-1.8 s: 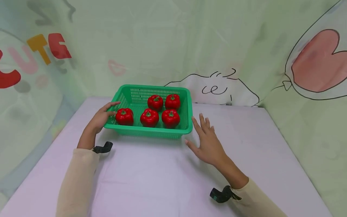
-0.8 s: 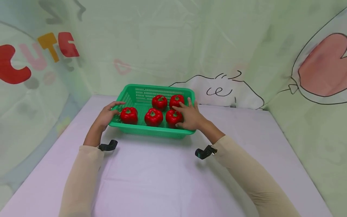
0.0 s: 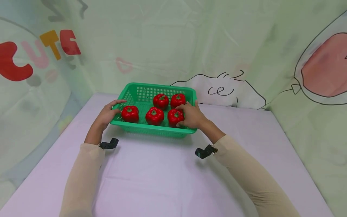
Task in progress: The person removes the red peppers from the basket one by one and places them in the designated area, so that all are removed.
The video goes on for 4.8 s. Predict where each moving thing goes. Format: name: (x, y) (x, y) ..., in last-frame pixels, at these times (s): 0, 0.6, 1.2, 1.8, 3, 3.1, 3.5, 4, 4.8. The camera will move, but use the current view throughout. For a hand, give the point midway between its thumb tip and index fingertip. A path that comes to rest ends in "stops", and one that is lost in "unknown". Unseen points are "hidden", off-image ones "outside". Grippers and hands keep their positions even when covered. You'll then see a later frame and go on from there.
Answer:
red bell pepper: (176, 118) (180, 111) (199, 98) (210, 100) (206, 107) stops
right hand: (185, 116) (190, 109) (207, 97) (220, 98) (219, 102) (216, 100) (183, 110) (166, 111) (165, 112)

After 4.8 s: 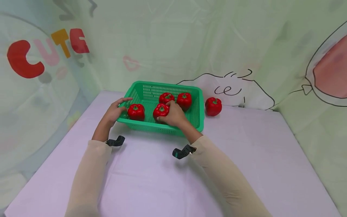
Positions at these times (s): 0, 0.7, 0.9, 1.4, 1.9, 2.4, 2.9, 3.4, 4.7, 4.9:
red bell pepper: (162, 112) (176, 104) (186, 104) (223, 105) (239, 108) (234, 108) stops
right hand: (171, 111) (184, 104) (194, 104) (230, 103) (249, 105) (244, 106) (246, 102) (208, 99) (194, 99) (194, 98)

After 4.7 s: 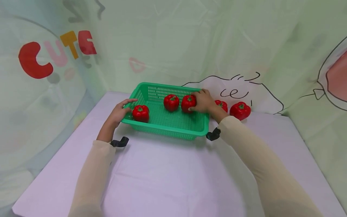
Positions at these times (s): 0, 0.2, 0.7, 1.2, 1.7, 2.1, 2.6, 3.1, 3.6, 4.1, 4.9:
red bell pepper: (189, 104) (189, 103) (201, 90) (221, 91) (257, 95) (271, 108) (265, 114) stops
right hand: (199, 101) (199, 100) (212, 90) (231, 87) (267, 89) (283, 104) (277, 111) (278, 106) (228, 107) (181, 108) (184, 97)

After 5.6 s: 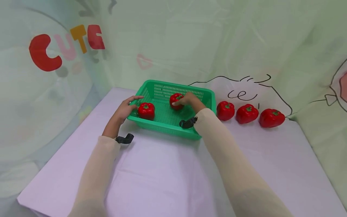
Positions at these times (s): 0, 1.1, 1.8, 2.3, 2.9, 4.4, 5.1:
red bell pepper: (177, 101) (193, 96) (231, 118) (226, 128) (226, 131) stops
red bell pepper: (146, 111) (146, 111) (146, 111) (146, 111) (146, 111) (152, 109) (177, 106)
right hand: (188, 100) (204, 95) (240, 116) (235, 127) (218, 114) (161, 108) (186, 106)

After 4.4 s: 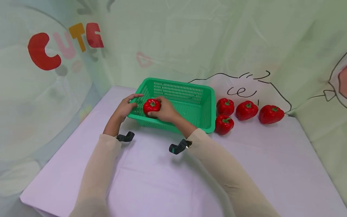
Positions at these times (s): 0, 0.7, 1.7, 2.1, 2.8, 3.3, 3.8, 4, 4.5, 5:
red bell pepper: (152, 107) (176, 104) (211, 115) (221, 116) (231, 115) (242, 114) (246, 114) (249, 114) (250, 120) (248, 124)
right hand: (161, 106) (185, 103) (220, 111) (231, 112) (241, 111) (252, 109) (257, 110) (260, 110) (261, 115) (259, 120)

